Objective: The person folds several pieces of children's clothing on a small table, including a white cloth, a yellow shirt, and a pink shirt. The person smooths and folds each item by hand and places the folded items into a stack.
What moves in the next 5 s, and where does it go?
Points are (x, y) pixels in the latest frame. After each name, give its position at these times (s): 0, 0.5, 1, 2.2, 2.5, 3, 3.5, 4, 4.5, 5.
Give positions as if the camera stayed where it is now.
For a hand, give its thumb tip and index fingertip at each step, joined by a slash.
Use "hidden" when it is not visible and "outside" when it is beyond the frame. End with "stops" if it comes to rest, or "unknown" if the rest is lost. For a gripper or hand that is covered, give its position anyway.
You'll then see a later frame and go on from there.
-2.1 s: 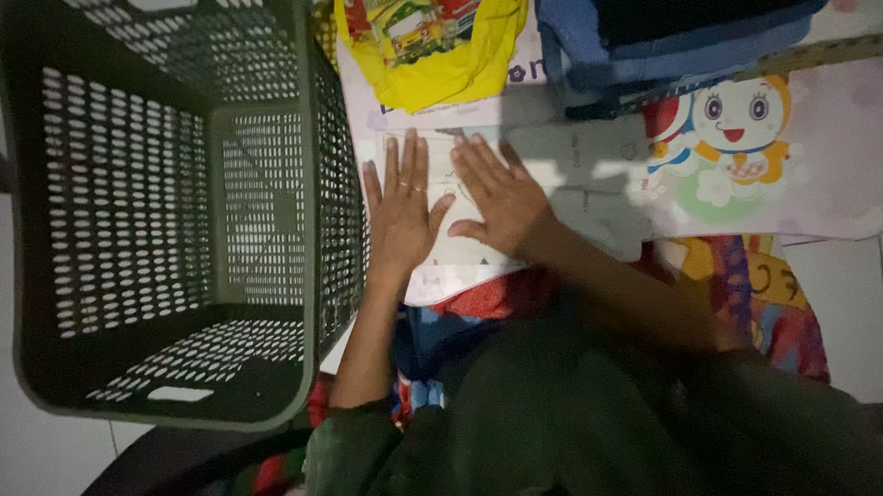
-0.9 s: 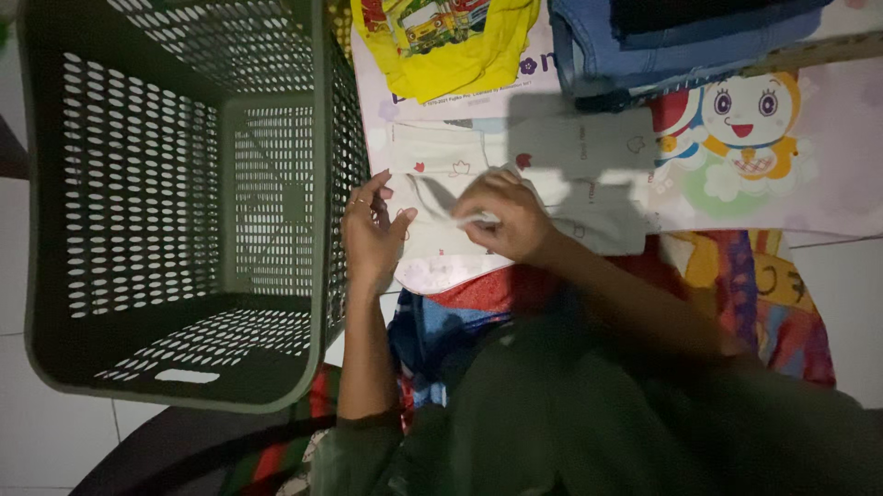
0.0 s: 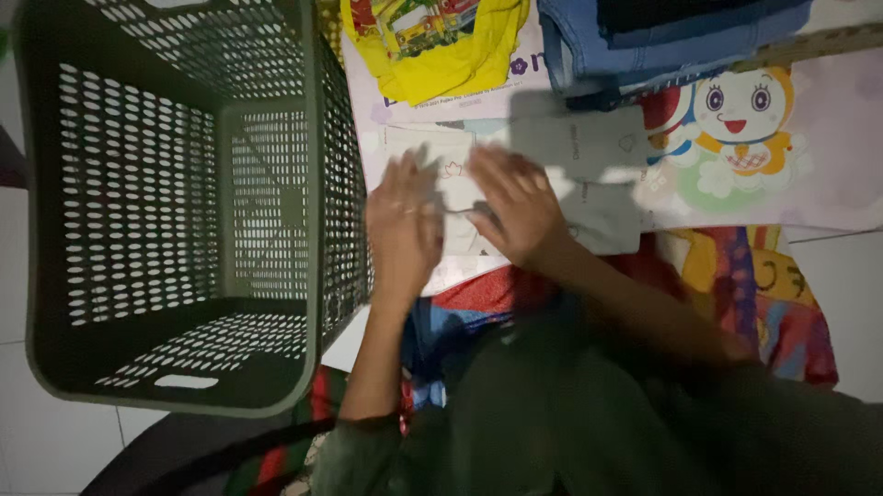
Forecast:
left hand: (434, 207)/(430, 169) (483, 188)/(426, 135) (513, 179)/(509, 126) (555, 218)/(532, 150) (559, 203)/(543, 134) (475, 231)/(443, 183) (504, 279)/(472, 220) (486, 275)/(464, 242) (554, 190)/(510, 128) (570, 199)/(525, 124)
right hand: (470, 214)/(474, 161) (496, 201)/(531, 132) (504, 195)/(528, 126) (561, 205)/(598, 148) (563, 201)/(600, 123) (534, 268)/(554, 187) (535, 286)/(550, 211) (563, 262)/(596, 198) (580, 180)/(633, 118) (595, 165)/(674, 112)

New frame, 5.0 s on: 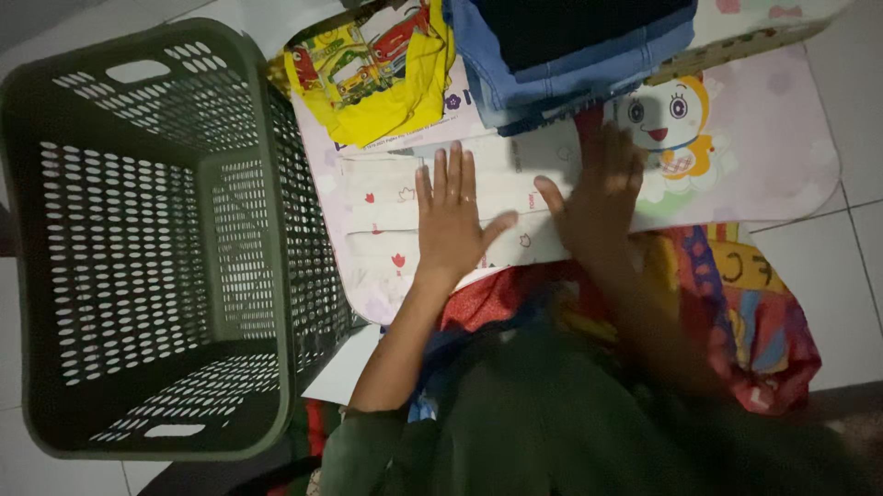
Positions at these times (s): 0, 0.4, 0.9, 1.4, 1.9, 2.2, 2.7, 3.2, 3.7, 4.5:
white printed children's shirt: (472, 204) (468, 201) (472, 199) (413, 207) (406, 209) (416, 207) (423, 209) (423, 209) (429, 204) (470, 202)
left hand: (516, 216)/(462, 150) (534, 275)/(481, 177) (524, 277)/(463, 199) (498, 268)/(482, 258) (500, 279)/(476, 248) (473, 310)/(451, 274) (431, 242)/(392, 196) (434, 218)/(372, 175) (474, 163)/(465, 126) (483, 156)/(465, 131)
right hand: (536, 180)/(598, 122) (535, 174)/(563, 154) (552, 170)/(555, 158) (402, 183)/(414, 155) (414, 180)/(410, 146) (409, 225)/(410, 163) (416, 239)/(427, 165) (430, 248)/(455, 171) (469, 251)/(484, 232) (489, 241)/(502, 209)

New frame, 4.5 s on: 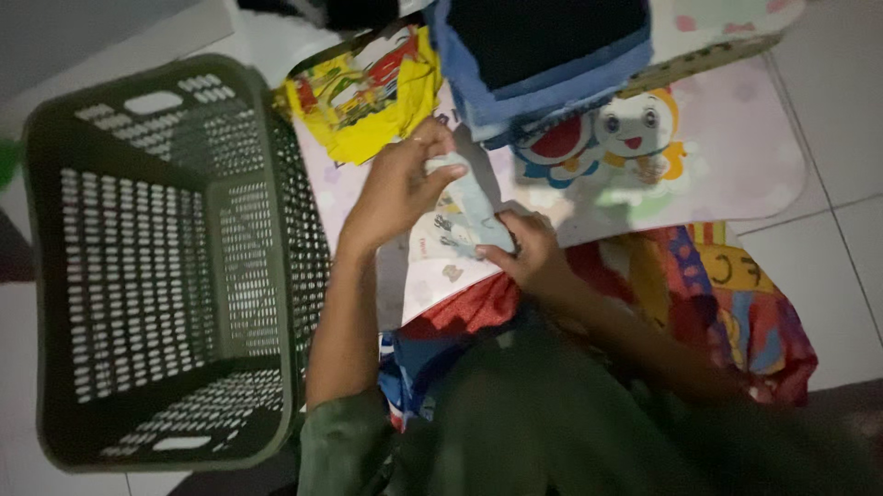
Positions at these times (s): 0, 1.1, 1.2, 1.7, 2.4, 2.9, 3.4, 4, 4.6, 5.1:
white printed children's shirt: (458, 214) outside outside outside outside outside stops
yellow cartoon-print T-shirt: (362, 96) (362, 96) (362, 96) (362, 96) (362, 96) (362, 96) (362, 96) (368, 86) (384, 119) (389, 50)
left hand: (466, 169)/(448, 148) outside outside outside outside (722, 34)/outside (640, 144)/(653, 112) (385, 161)/(363, 140) (378, 133)/(322, 113) (376, 139)/(346, 111)
right hand: (479, 250)/(490, 220) outside outside outside outside outside outside (404, 132)/(393, 125) (361, 69)/(358, 60) outside

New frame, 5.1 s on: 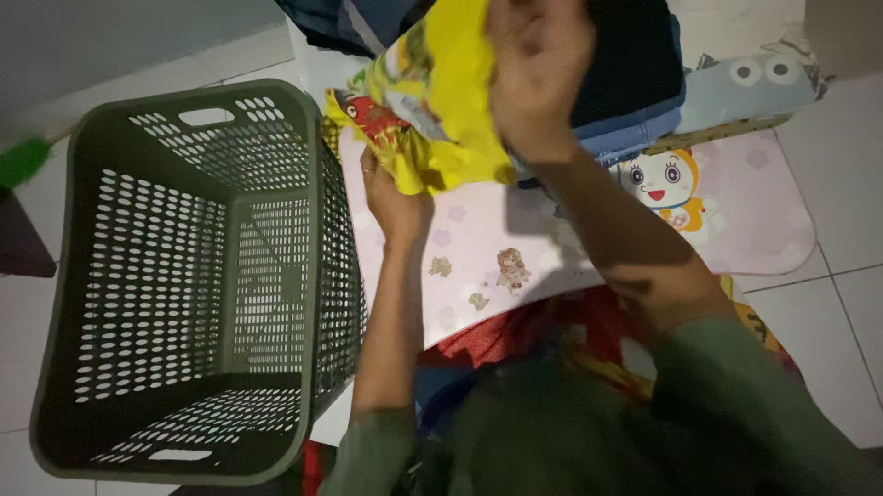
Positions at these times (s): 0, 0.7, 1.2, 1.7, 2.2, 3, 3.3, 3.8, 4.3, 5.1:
yellow cartoon-print T-shirt: (435, 96) (557, 114) (476, 150) (487, 141) (427, 191) (512, 239) (492, 243) (477, 281) (467, 274) (449, 267)
yellow shorts with red print: (370, 121) (345, 106) (391, 139) stops
left hand: (412, 174)/(388, 146) (397, 150)/(379, 136) (299, 215)/(300, 212) (552, 248)/(486, 193) (328, 203)/(308, 196) (432, 213)/(411, 197) (413, 252)/(383, 237) (387, 296)/(371, 294) (359, 274)/(364, 295) (375, 255)/(338, 229)
right hand: (502, 12)/(505, 19) (576, 1)/(580, 16) (602, 3)/(596, 20) (520, 60)/(520, 62) (537, 118)/(541, 114) (619, 243)/(624, 238) (562, 262)/(559, 248) (513, 301)/(507, 289) (486, 272)/(466, 226) (472, 220)/(451, 198)

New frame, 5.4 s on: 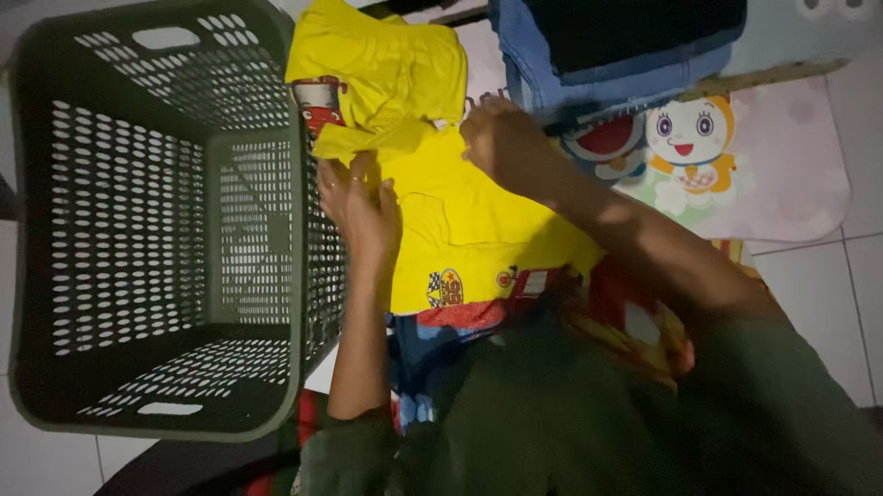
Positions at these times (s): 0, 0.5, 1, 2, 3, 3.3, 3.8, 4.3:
yellow cartoon-print T-shirt: (455, 218) (442, 183) (439, 193) (450, 191) (234, 168) (382, 163) (400, 167) (410, 164)
left hand: (385, 189)/(368, 156) (362, 183)/(332, 150) (388, 224)/(360, 206) (396, 233)/(382, 213) (132, 247)/(89, 240) (363, 327)/(354, 308) (416, 296)/(400, 270) (462, 255)/(425, 201)
right hand: (465, 150)/(469, 132) (475, 96)/(464, 88) (508, 239)/(517, 209) (556, 243)/(545, 220) (485, 68)/(473, 49) (520, 198)/(504, 192) (560, 210)/(568, 204) (561, 183)/(577, 178)

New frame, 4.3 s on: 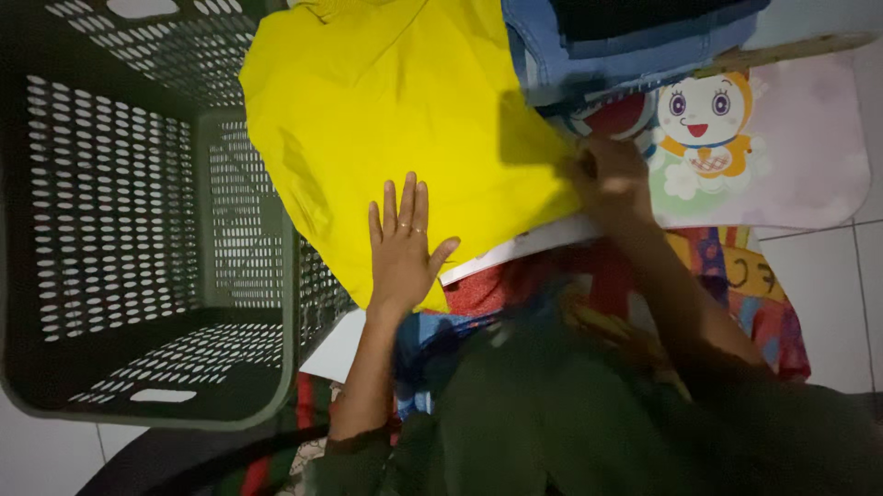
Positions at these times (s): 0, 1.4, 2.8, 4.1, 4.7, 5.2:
left hand: (457, 241)/(419, 184) (435, 215)/(374, 168) (452, 265)/(399, 215) (424, 210)/(365, 165) (442, 206)/(392, 155) (438, 208)/(387, 157)
right hand: (561, 166)/(578, 160) (466, 179)/(481, 100) (480, 247)/(488, 178) (468, 187)/(489, 117) (453, 194)/(470, 124) (460, 183)/(476, 117)

